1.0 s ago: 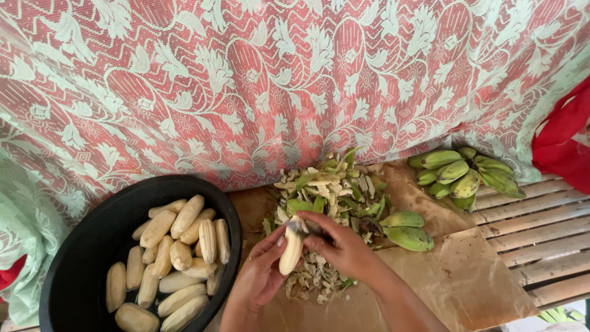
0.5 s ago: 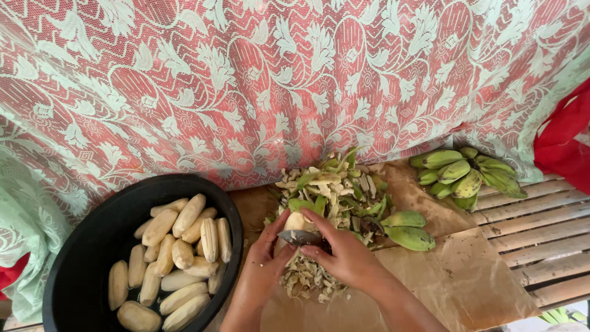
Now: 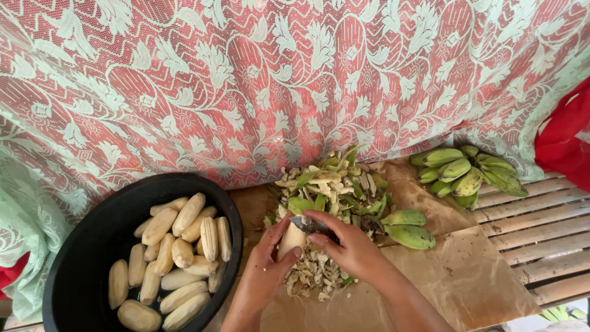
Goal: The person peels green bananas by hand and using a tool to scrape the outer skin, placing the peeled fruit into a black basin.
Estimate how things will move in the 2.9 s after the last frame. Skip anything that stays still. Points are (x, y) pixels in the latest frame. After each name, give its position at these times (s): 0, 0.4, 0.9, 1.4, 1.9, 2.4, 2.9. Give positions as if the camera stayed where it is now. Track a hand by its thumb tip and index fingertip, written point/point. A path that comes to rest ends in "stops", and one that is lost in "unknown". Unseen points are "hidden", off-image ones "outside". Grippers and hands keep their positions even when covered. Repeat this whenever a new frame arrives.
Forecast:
peeled banana: (292, 242) (294, 238) (286, 226) (290, 230) (286, 232) (289, 232) (295, 245)
small metal knife: (311, 226) (314, 224) (295, 259) (300, 263) (299, 259) (305, 249) (309, 223)
left hand: (300, 252)/(291, 216) (291, 243)/(290, 215) (276, 225)/(284, 210) (274, 227)/(295, 214) (270, 226)/(295, 214) (274, 231)/(288, 215) (280, 242)/(293, 225)
right hand: (308, 245)/(305, 211) (316, 239)/(316, 210) (296, 275)/(297, 228) (301, 275)/(302, 222) (303, 269)/(305, 221) (306, 263)/(307, 216) (308, 236)/(302, 203)

